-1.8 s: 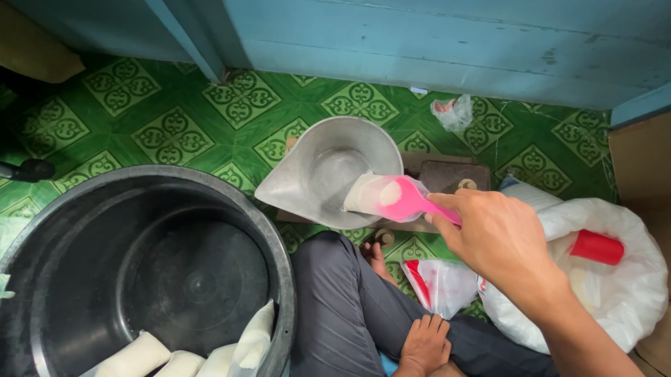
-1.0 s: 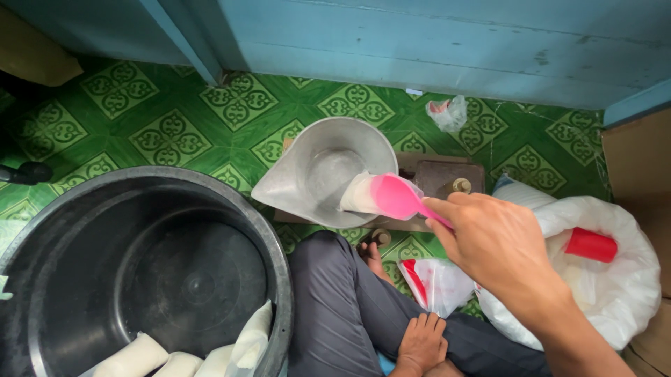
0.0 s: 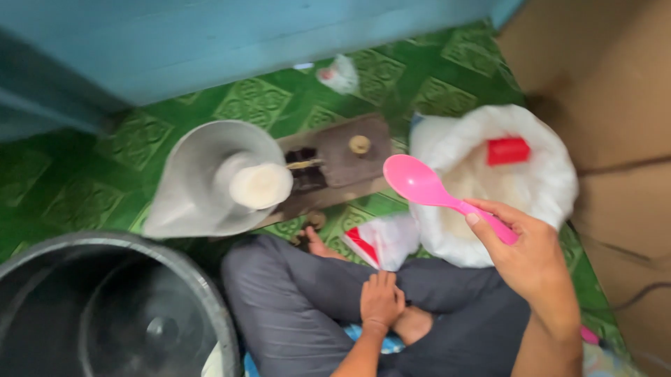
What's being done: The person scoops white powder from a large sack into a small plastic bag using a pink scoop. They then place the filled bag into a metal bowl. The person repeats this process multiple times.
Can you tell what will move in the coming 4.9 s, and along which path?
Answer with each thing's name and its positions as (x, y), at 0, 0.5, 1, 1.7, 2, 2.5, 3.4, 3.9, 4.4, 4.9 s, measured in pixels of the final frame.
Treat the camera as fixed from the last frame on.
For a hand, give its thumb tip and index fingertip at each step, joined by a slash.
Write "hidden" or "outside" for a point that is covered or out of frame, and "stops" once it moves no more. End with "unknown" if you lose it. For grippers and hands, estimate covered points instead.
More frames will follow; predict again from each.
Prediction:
pink plastic scoop: (445, 198) (486, 230) (463, 204) (490, 223) (489, 225) (495, 223) (504, 219) (463, 221) (347, 212) (278, 192)
right hand: (471, 217)/(467, 205) (492, 256)/(486, 238) (465, 226)/(462, 212) (504, 245)/(498, 237) (506, 246)/(494, 240) (505, 246)/(502, 235) (511, 244)/(515, 234) (492, 252)/(498, 234) (372, 235)/(377, 213) (300, 197)/(307, 192)

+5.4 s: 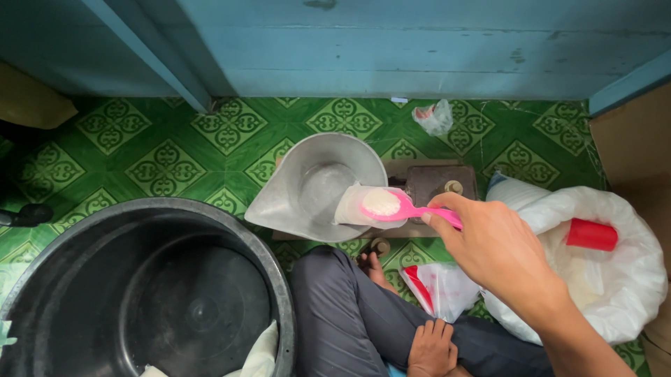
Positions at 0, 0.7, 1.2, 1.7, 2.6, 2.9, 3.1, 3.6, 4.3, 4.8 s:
pink plastic scoop: (408, 210) (395, 211) (393, 212) (394, 209) (454, 213) (529, 231) (588, 264) (565, 316) (552, 287) (576, 304)
right hand: (435, 216)/(432, 221) (408, 221)/(416, 220) (408, 229)/(406, 212) (412, 228)/(418, 226) (480, 236)/(477, 214) (558, 260)/(563, 238) (608, 295)/(611, 281) (566, 342)/(563, 326) (548, 309)/(541, 287) (585, 333)/(581, 322)

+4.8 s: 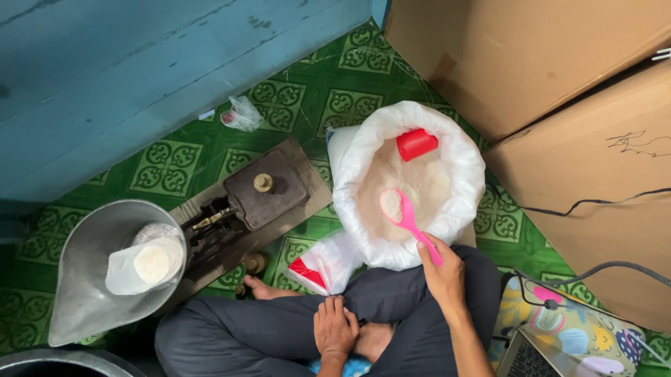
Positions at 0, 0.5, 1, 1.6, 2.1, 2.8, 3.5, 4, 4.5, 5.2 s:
pink plastic scoop: (409, 222) (409, 225) (415, 225) (397, 227) (308, 245) (144, 291) (107, 287) (111, 284) (127, 274) (136, 276)
right hand: (421, 245)/(423, 234) (426, 244)/(422, 238) (424, 248)/(423, 234) (412, 249)/(414, 237) (335, 266)/(336, 245) (156, 301)/(170, 278) (102, 287)/(136, 271) (108, 287)/(134, 270) (137, 285)/(141, 263) (150, 288)/(148, 265)

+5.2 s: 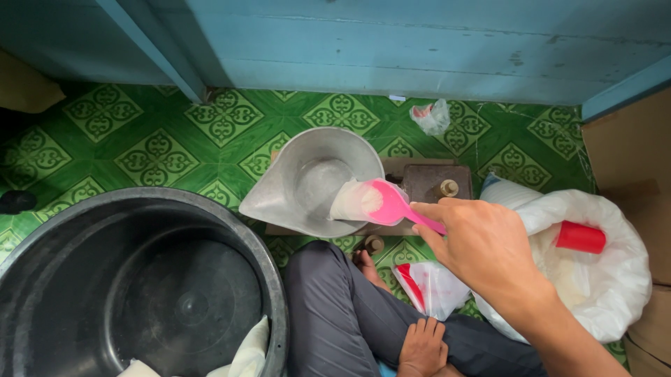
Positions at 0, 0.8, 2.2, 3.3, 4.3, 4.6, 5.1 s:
pink plastic scoop: (405, 209) (408, 211) (570, 321) (569, 304) (582, 313) (589, 313) (593, 284)
right hand: (420, 228)/(415, 207) (426, 233)/(419, 215) (574, 346)/(568, 329) (574, 330)/(575, 315) (588, 340)/(587, 329) (599, 341)/(593, 330) (609, 320)/(609, 306)

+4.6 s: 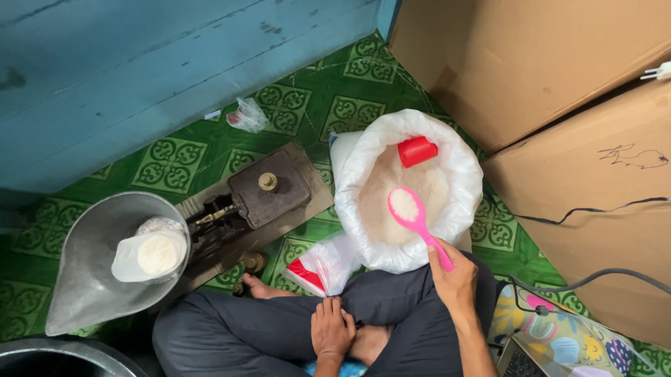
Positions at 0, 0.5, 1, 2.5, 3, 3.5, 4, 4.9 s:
pink plastic scoop: (419, 226) (366, 218) (233, 255) (129, 266) (134, 265) (140, 264) (128, 273) (216, 237)
right hand: (432, 248)/(431, 238) (385, 244)/(388, 228) (262, 275)/(258, 252) (132, 266)/(158, 252) (142, 274)/(152, 254) (158, 275)/(154, 255) (155, 279)/(142, 271) (246, 260)/(237, 227)

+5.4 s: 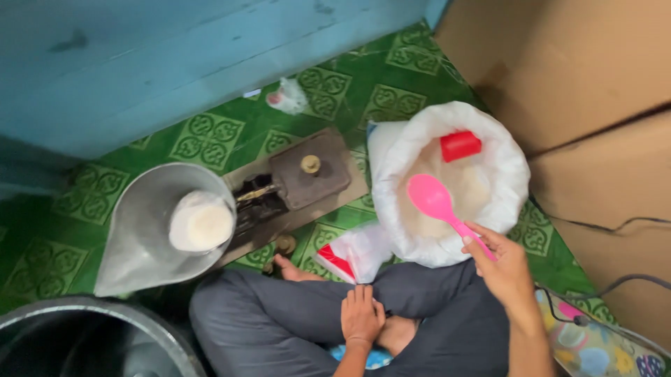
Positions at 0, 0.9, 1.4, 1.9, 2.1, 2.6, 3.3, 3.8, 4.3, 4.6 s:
pink plastic scoop: (449, 216) (434, 222) (454, 224) (465, 221) (463, 218) (399, 215) (242, 232) (200, 233) (194, 231) (188, 233)
right hand: (468, 240)/(466, 223) (439, 247)/(434, 230) (467, 248)/(466, 237) (472, 248)/(475, 233) (472, 244)/(475, 229) (423, 242)/(427, 223) (265, 241)/(268, 225) (209, 233)/(230, 223) (202, 228)/(226, 217) (195, 228)/(218, 221)

